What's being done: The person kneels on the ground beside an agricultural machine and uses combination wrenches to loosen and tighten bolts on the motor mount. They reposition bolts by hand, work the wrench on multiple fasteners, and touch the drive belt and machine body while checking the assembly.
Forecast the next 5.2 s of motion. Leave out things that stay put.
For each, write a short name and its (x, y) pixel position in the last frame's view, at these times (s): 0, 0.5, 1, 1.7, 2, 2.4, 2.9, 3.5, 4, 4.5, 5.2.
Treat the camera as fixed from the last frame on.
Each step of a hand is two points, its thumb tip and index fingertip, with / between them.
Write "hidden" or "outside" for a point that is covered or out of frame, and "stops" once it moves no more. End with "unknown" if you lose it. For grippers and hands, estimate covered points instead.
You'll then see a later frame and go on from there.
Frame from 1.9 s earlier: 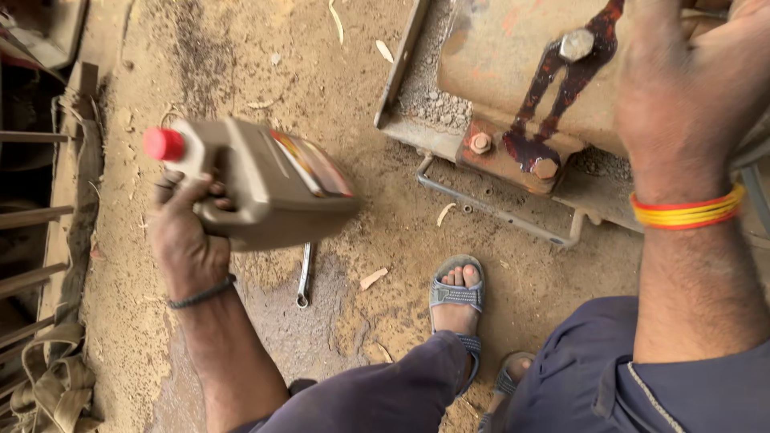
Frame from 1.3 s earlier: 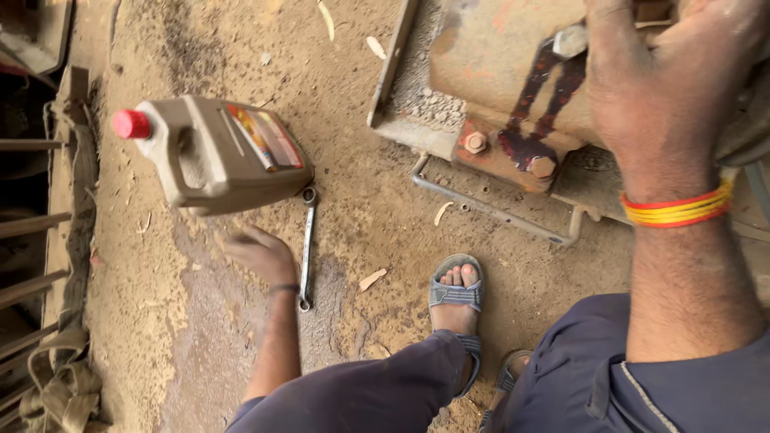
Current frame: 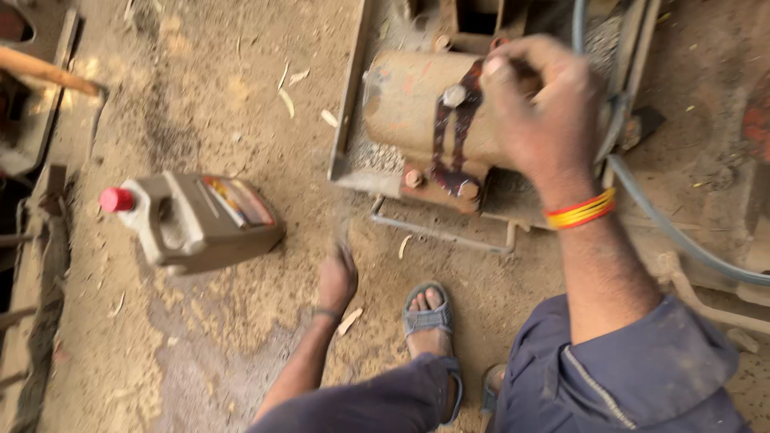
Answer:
long double ring wrench: (342, 241) (334, 182) (272, 150) (376, 112) (413, 153) (528, 102) (539, 32) (532, 71) (531, 88) (543, 110) (542, 113)
handful of grey gravel: (380, 159) (380, 159) (380, 159) (380, 159) (380, 159) (380, 159) hidden hidden (343, 179) (342, 201) (378, 151)
left hand: (333, 240)/(336, 244) (332, 213)/(348, 219) (312, 213)/(340, 219) (310, 179)/(320, 169) (339, 182)/(339, 179) (331, 149)/(322, 141) (353, 94)/(352, 67) (358, 150)/(334, 125) (355, 156)/(346, 166) (356, 183)/(350, 196) (356, 142)/(367, 135)
right hand: (499, 63)/(494, 58) (433, 70)/(434, 73) (323, 128)/(324, 128) (438, 28)/(435, 95) (503, 34)/(478, 71) (563, 55)/(554, 53) (552, 42)/(564, 54) (539, 70)/(548, 71) (526, 75)/(539, 70) (528, 82)/(543, 73) (527, 83)/(540, 78)

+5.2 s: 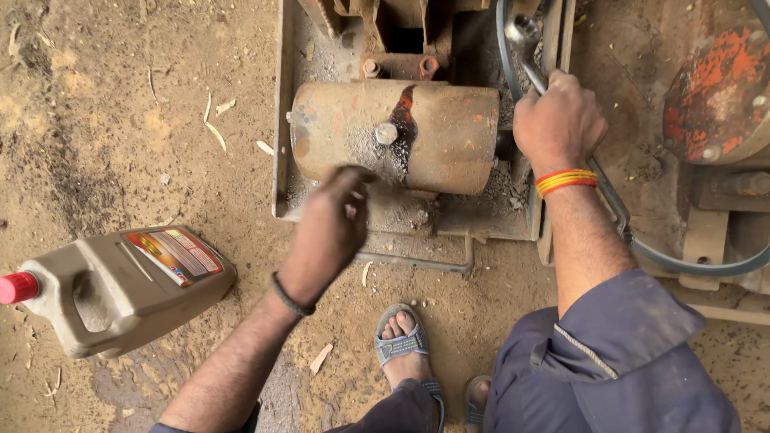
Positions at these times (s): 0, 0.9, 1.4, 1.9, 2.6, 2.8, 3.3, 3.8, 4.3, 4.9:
long double ring wrench: (573, 135) (556, 133) (554, 128) (545, 113) (554, 130) (555, 129) (559, 133) (562, 134) (634, 117) (462, 294)
handful of grey gravel: (367, 180) hidden hidden hidden (298, 220) (297, 215) (368, 105) (389, 120) (404, 149) (404, 149)
left hand: (359, 192)/(370, 182) (336, 202)/(329, 190) (337, 185)/(323, 177) (341, 198)/(339, 193) (317, 196)/(309, 217) (324, 184)/(324, 202) (384, 49)/(400, 62) (366, 60)/(387, 42) (534, 274)/(544, 211) (396, 141)/(414, 119)
right hand: (533, 93)/(545, 85) (517, 92)/(532, 79) (517, 88)/(525, 83) (515, 79)/(522, 79) (520, 84)/(532, 78) (521, 85)/(534, 78) (529, 91)/(541, 85) (530, 89)/(543, 81) (651, 45)/(633, 66) (550, 165)/(517, 188)

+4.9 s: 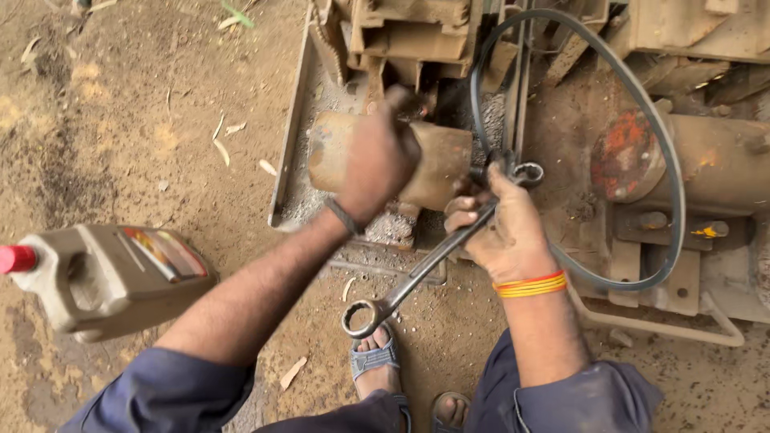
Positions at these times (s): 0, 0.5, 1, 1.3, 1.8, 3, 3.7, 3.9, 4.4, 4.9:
long double ring wrench: (448, 245) (537, 173) (411, 295) (506, 246) (469, 232) (419, 248) (499, 171) (502, 141) (440, 214) (507, 157)
left hand: (407, 123)/(421, 110) (271, 108)/(271, 110) (277, 108)/(273, 113) (274, 117)/(274, 119) (394, 159)/(381, 158) (387, 145)/(382, 141) (374, 125)/(371, 121) (382, 140)/(376, 137) (383, 130)/(384, 127) (383, 140)/(387, 137)
right hand: (513, 147)/(491, 162) (524, 171)/(492, 178) (387, 269)/(384, 283) (510, 210)/(489, 222) (472, 197)/(451, 211) (407, 202)/(406, 216) (427, 155)/(456, 154) (428, 150)/(465, 142) (425, 195)/(426, 211) (430, 150)/(459, 151)

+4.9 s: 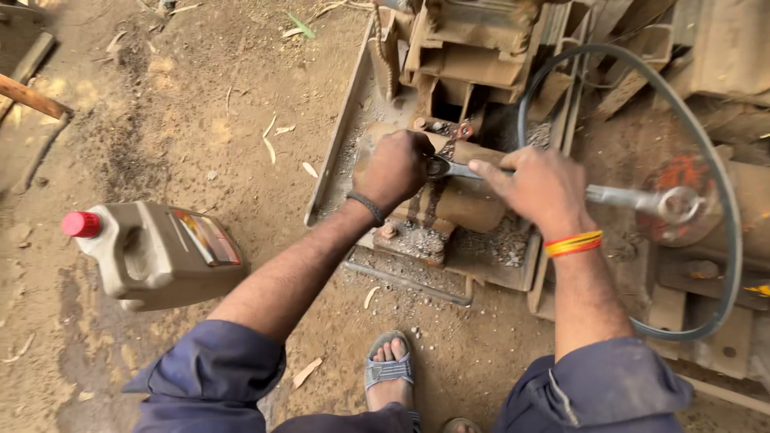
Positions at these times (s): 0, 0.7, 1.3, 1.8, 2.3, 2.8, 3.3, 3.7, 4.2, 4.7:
long double ring wrench: (553, 186) (439, 251) (339, 149) (467, 260) (336, 163) (478, 252) (357, 139) (397, 193) (338, 201) (410, 192)
left hand: (425, 155)/(430, 152) (446, 208)/(458, 232) (384, 150)/(357, 173) (450, 219)/(461, 231) (390, 164)/(367, 171) (453, 203)/(467, 218) (388, 138)/(374, 152) (409, 172)/(410, 192) (341, 153)/(350, 172) (397, 161)/(404, 169)
right hand: (473, 170)/(502, 175) (444, 286)/(455, 283) (557, 156)/(580, 159) (526, 183)/(541, 170) (525, 188)/(546, 162) (525, 192)/(548, 164) (526, 197)/(553, 163) (524, 170)/(544, 134) (445, 225)/(433, 203) (407, 204)/(404, 199)

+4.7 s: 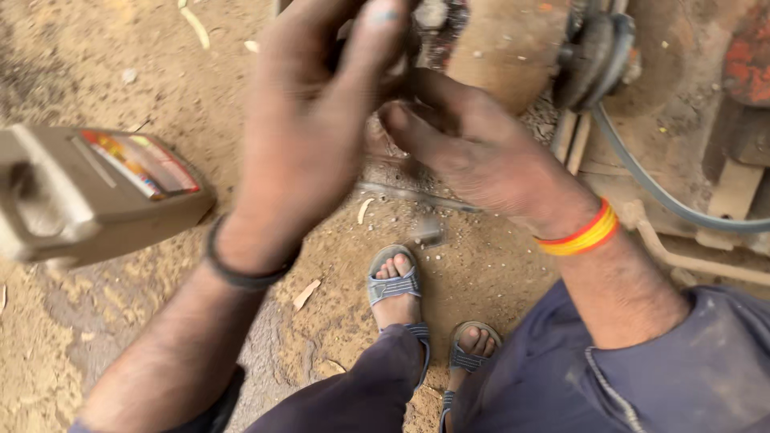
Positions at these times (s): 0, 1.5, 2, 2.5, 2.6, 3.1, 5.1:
long double ring wrench: (397, 84) hidden hidden (662, 49) (661, 46) (666, 75) (669, 107)
small wood chip: hidden hidden hidden (373, 156) (371, 135) (410, 49) hidden
left hand: (363, 20)/(382, 37) (363, 216)/(358, 199) (350, 204)/(350, 198) (368, 142)/(381, 136) (371, 125)/(378, 114) (406, 44)/(406, 39) unknown

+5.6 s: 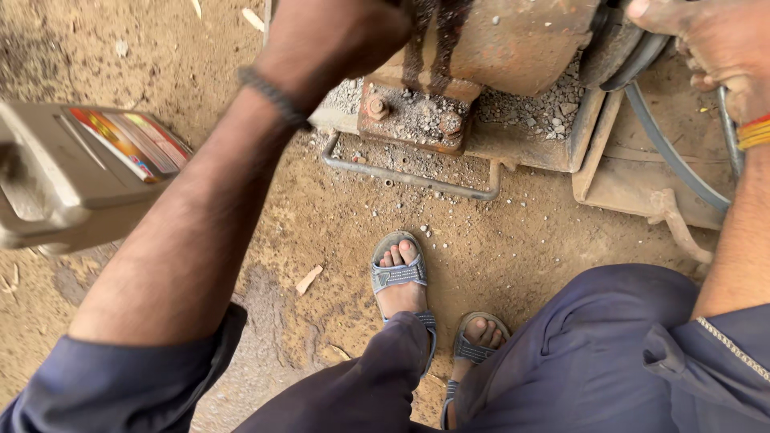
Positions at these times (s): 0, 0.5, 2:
left hand: outside/(384, 22) outside/(374, 13) outside
right hand: (628, 22)/(659, 44) (634, 20)/(673, 48) (668, 259)/(670, 252)

